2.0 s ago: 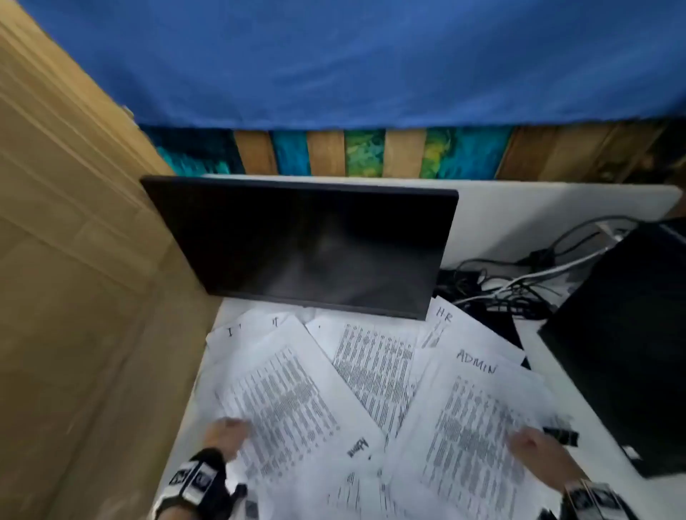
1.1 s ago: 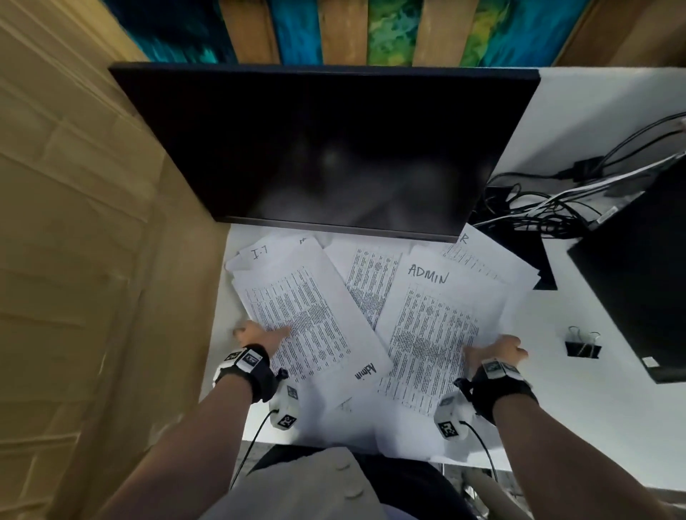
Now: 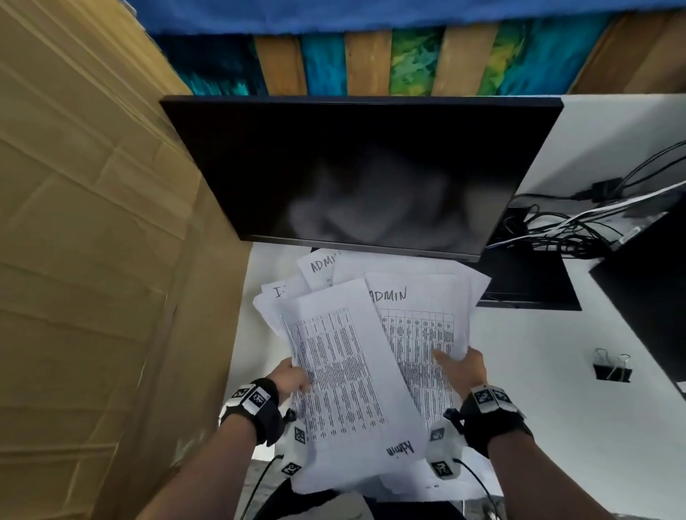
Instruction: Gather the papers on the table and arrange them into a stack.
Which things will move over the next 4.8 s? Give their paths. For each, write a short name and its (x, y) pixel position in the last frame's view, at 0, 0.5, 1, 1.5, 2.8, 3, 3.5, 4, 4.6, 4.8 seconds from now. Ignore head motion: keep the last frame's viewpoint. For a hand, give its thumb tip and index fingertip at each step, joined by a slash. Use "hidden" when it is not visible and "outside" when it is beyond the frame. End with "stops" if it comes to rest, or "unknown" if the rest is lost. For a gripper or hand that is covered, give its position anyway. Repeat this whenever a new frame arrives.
stack of printed white papers: (375, 367) (371, 371) (373, 372) (359, 376) (434, 216) (431, 250) (451, 245) (449, 265) (448, 277) (452, 272)
left hand: (304, 393)/(302, 368) (325, 362)/(304, 360) (323, 360)/(305, 349) (311, 377)/(297, 366) (371, 251)/(356, 235) (394, 265)/(378, 244) (401, 230)/(403, 204) (387, 190)/(392, 207) (404, 211)/(387, 194) (430, 259)/(383, 195)
right hand: (435, 353)/(443, 360) (409, 373)/(435, 370) (478, 331)/(470, 324) (404, 333)/(416, 322) (489, 259)/(500, 235) (476, 266)/(487, 241) (508, 250)/(520, 226) (502, 274)/(503, 245) (494, 271)/(497, 243) (504, 242)/(502, 239)

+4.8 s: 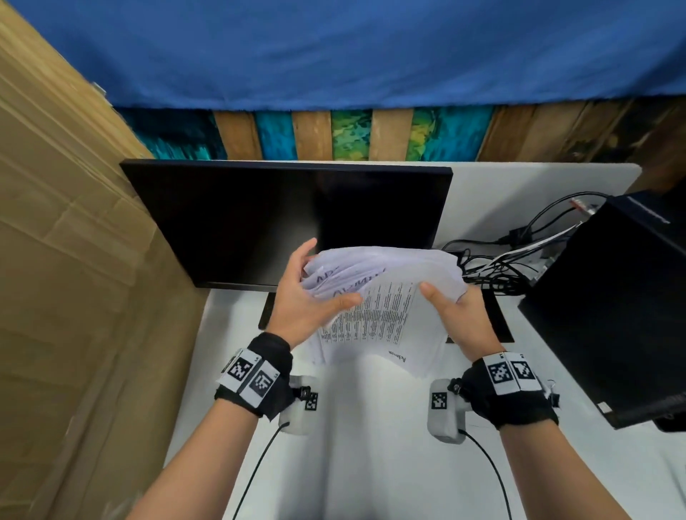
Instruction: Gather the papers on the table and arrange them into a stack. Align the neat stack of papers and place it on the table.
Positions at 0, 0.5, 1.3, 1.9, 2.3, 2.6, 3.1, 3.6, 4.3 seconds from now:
stack of printed white papers: (381, 309) (366, 309) (359, 326) (368, 318) (364, 327) (348, 322) (349, 299) (349, 323) (352, 343)
left hand: (358, 297)/(319, 243) (307, 309)/(312, 278) (303, 293)/(316, 281) (313, 285)/(316, 267) (317, 280)/(319, 242) (330, 268)/(325, 265) (266, 269)/(267, 261) (286, 320)/(265, 317) (286, 315)/(280, 333)
right hand: (423, 281)/(420, 278) (414, 289)/(416, 268) (414, 302)/(420, 266) (418, 287)/(418, 279) (392, 294)/(394, 297) (369, 298)/(382, 309) (422, 305)/(423, 299) (419, 325)/(420, 321) (422, 332)/(412, 309)

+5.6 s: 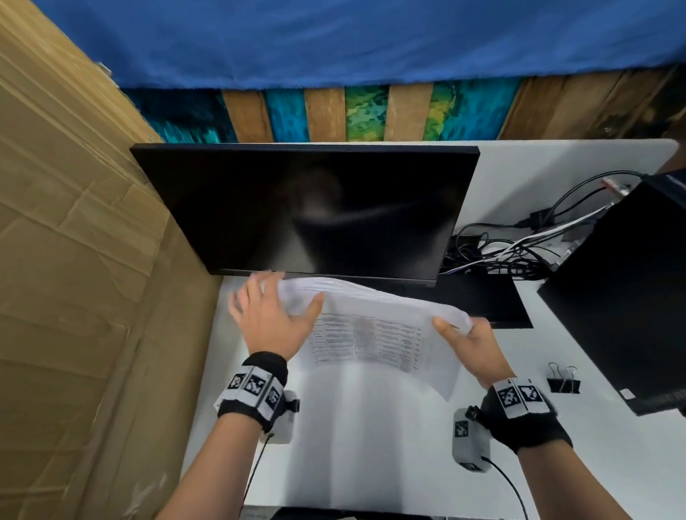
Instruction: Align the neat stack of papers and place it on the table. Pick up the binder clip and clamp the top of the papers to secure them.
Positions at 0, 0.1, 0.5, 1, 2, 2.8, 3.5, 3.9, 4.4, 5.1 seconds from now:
stack of printed white papers: (370, 332) (385, 344) (379, 335) (386, 272) (388, 302) (381, 313) (390, 329) (390, 397) (383, 402) (386, 401)
black binder clip: (564, 384) (564, 384) (564, 384) (564, 384) (564, 384) (564, 384) (564, 384) (564, 384) (564, 384) (538, 368)
left hand: (321, 295)/(290, 281) (354, 299)/(327, 264) (351, 287)/(349, 295) (322, 256)/(321, 234) (330, 277)/(336, 269) (325, 283)/(336, 275) (326, 287)/(343, 264) (340, 326)/(356, 305) (337, 312)/(348, 311) (352, 322)/(351, 317)
right hand: (431, 320)/(428, 324) (418, 305)/(427, 327) (405, 289)/(408, 275) (425, 267)/(419, 248) (430, 261)/(420, 256) (414, 283)/(414, 273) (430, 280)/(426, 267) (448, 326)/(441, 305) (439, 329)/(421, 321) (555, 370)/(580, 359)

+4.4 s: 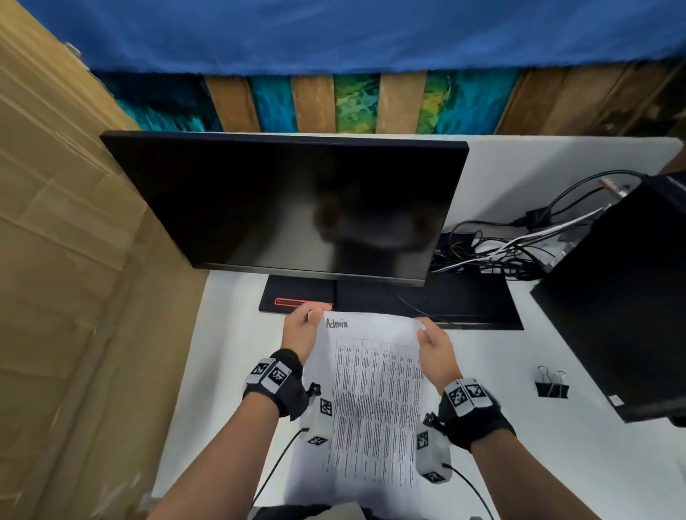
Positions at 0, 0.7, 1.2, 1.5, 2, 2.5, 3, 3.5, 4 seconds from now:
black binder clip: (552, 388) (525, 373) (509, 364) (459, 341) (400, 305) (368, 301) (360, 309) (359, 308) (355, 316)
left hand: (321, 311)/(331, 310) (337, 321)/(337, 315) (341, 328)/(345, 322) (339, 324)/(345, 321) (342, 324)/(349, 317) (350, 329)/(342, 337) (351, 330)/(347, 318) (351, 313)/(348, 323) (340, 318)/(339, 328)
right hand: (425, 331)/(407, 322) (543, 375)/(569, 364) (503, 365)/(514, 371) (455, 343)/(468, 346) (405, 319)/(410, 305) (388, 310)/(374, 299) (375, 318)/(363, 299) (369, 305)/(373, 306) (365, 339)/(362, 342)

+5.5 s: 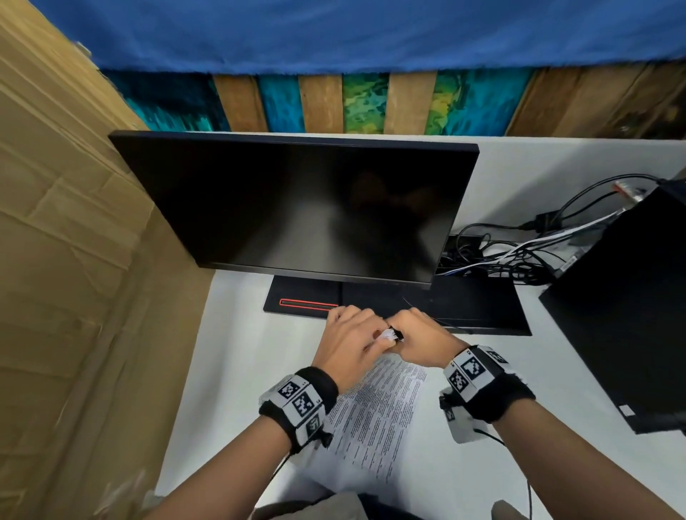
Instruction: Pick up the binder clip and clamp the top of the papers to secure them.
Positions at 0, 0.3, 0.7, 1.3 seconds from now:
stack of printed white papers: (370, 413) (373, 396) (376, 393) (380, 395)
black binder clip: (396, 335) (384, 305) (349, 289) (353, 308)
left hand: (391, 336)/(384, 338) (359, 345)/(350, 356) (345, 332)/(345, 334) (331, 365)/(329, 374)
right hand: (382, 346)/(394, 348) (374, 319)/(380, 301) (411, 350)/(409, 350) (427, 379)/(425, 350)

